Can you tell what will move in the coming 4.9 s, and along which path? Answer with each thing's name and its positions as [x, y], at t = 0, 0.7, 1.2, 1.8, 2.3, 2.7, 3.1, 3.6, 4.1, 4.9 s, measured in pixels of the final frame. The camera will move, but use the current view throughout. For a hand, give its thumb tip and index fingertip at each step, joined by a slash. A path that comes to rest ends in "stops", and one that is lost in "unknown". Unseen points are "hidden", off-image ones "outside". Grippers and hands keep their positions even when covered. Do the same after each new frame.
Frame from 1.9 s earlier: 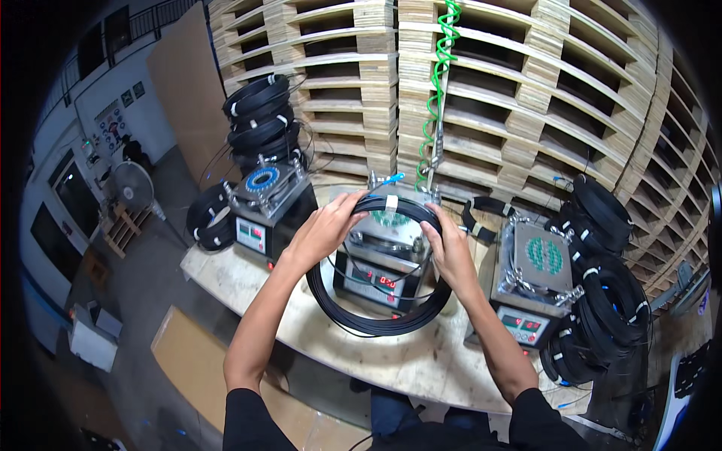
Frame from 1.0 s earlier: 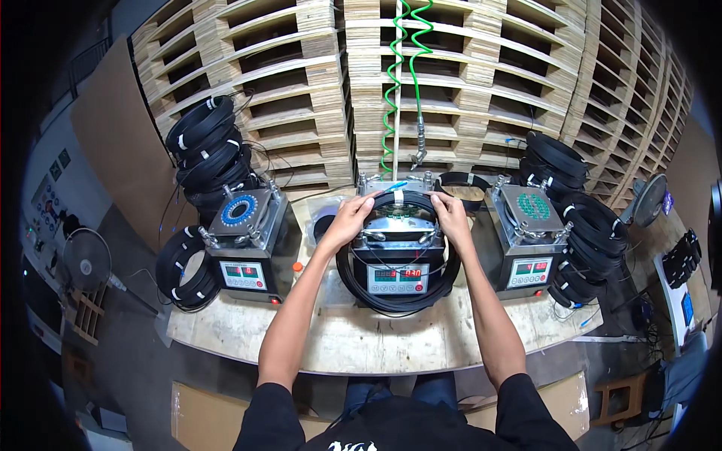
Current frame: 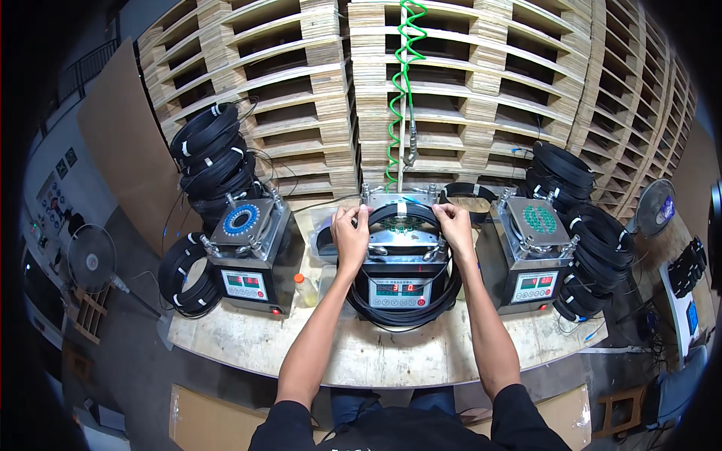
left hand: [368, 207]/[369, 211] [345, 215]/[352, 218] [334, 226]/[348, 230] [317, 231]/[339, 230] [325, 252]/[336, 248] [311, 294]/[318, 290] [304, 208]/[306, 209] [386, 199]/[387, 193] stops
right hand: [434, 205]/[433, 209] [452, 203]/[451, 204] [464, 237]/[464, 234] [401, 316]/[407, 305] [402, 325]/[402, 316] [405, 321]/[401, 311] [490, 212]/[491, 210] [419, 201]/[419, 197] [416, 204]/[418, 199] [412, 204]/[412, 207]

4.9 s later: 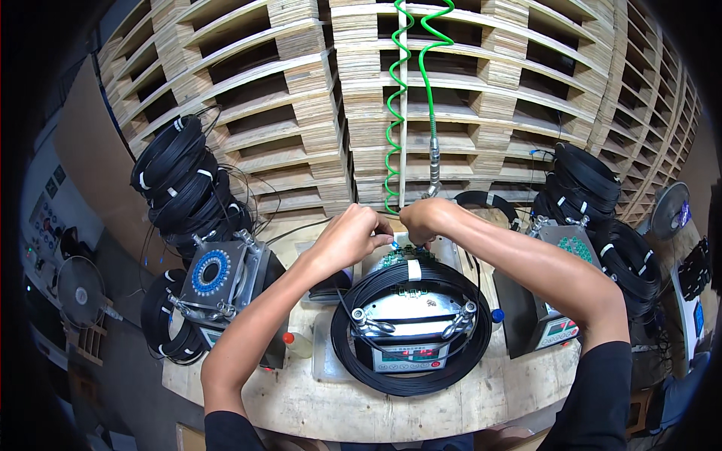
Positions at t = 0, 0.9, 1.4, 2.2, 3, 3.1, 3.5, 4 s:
left hand: [390, 239]/[390, 231] [392, 240]/[393, 233] [395, 237]/[395, 238] [403, 234]/[405, 235] [398, 249]/[396, 239] [399, 249]/[396, 238] [401, 249]/[395, 237] [424, 221]/[398, 237]
right hand: [420, 240]/[419, 243] [429, 246]/[425, 239] [425, 250]/[424, 241] [425, 252]/[420, 239] [421, 248]/[417, 235] [421, 247]/[417, 234] [417, 225]/[423, 224] [440, 208]/[441, 214]

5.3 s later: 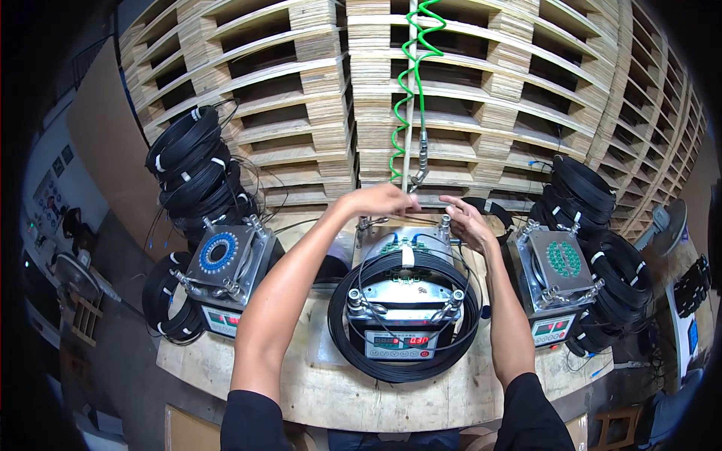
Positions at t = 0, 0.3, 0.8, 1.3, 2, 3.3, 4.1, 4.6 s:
left hand: [416, 203]/[412, 214] [376, 192]/[393, 218] [360, 205]/[362, 200] [355, 207]/[352, 197] [380, 327]/[383, 304] [340, 307]/[338, 299] [340, 300]/[346, 300] [341, 300]/[346, 300]
right hand: [446, 209]/[441, 198] [451, 208]/[444, 201] [447, 240]/[464, 209] [444, 241]/[461, 212] [482, 288]/[481, 274] [430, 311]/[461, 304] [472, 303]/[475, 306] [479, 299]/[484, 293]

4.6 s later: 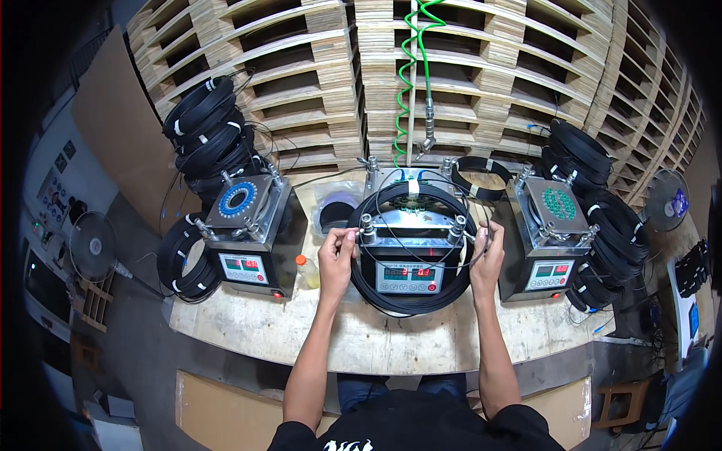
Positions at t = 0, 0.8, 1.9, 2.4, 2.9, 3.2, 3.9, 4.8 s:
left hand: [352, 233]/[357, 234] [347, 234]/[354, 215] [329, 254]/[341, 236] [333, 196]/[371, 195] [343, 273]/[349, 260] [359, 302]/[365, 295] [317, 237]/[325, 228] [375, 165]/[375, 167]
right hand: [479, 231]/[484, 226] [445, 278]/[482, 250] [478, 274]/[481, 257] [501, 209]/[468, 208] [476, 280]/[473, 268] [466, 287]/[464, 276] [493, 215]/[486, 207] [482, 173]/[482, 175]

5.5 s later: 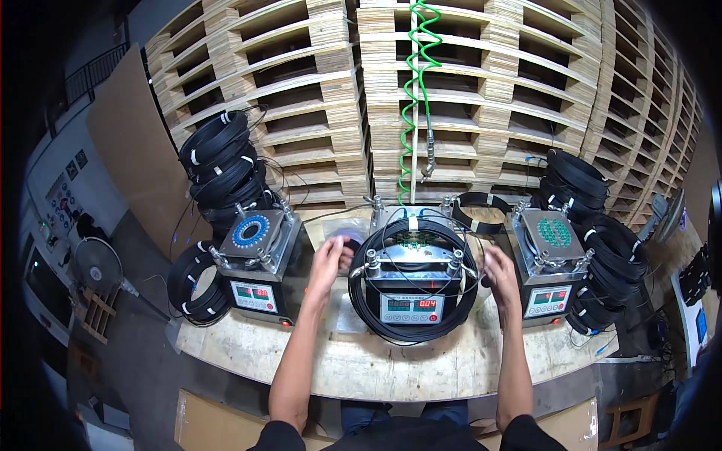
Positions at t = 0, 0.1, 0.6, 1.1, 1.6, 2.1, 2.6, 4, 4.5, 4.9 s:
left hand: [341, 238]/[351, 239] [347, 218]/[359, 224] [371, 198]/[379, 208] [366, 203]/[376, 204] [355, 203]/[373, 208] [362, 202]/[379, 209] [369, 206]/[381, 209] [369, 207]/[381, 210] [368, 209]/[378, 210] [374, 209]/[382, 208]
right hand: [488, 253]/[479, 250] [487, 225]/[471, 223] [464, 189]/[453, 194] [476, 203]/[455, 204] [482, 203]/[448, 207] [459, 211]/[449, 208] [467, 206]/[449, 207] stops

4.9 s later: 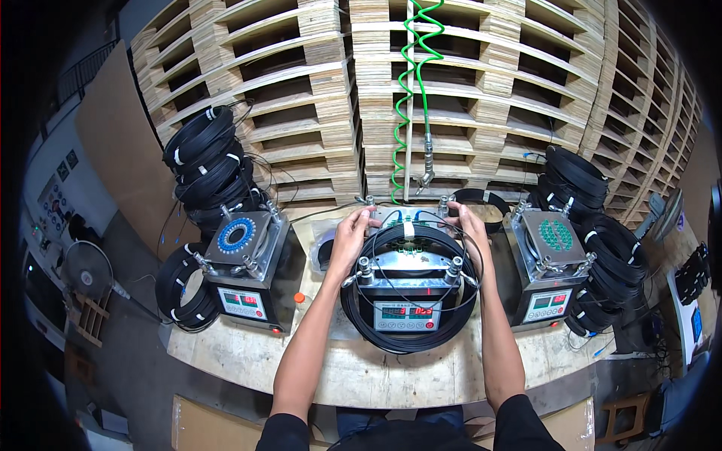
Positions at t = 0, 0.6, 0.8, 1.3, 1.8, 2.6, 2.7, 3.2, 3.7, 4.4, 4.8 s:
right hand: [463, 207]/[448, 204] [478, 205]/[454, 202] [476, 205]/[455, 203] [477, 206]/[456, 200] [470, 205]/[450, 201] stops

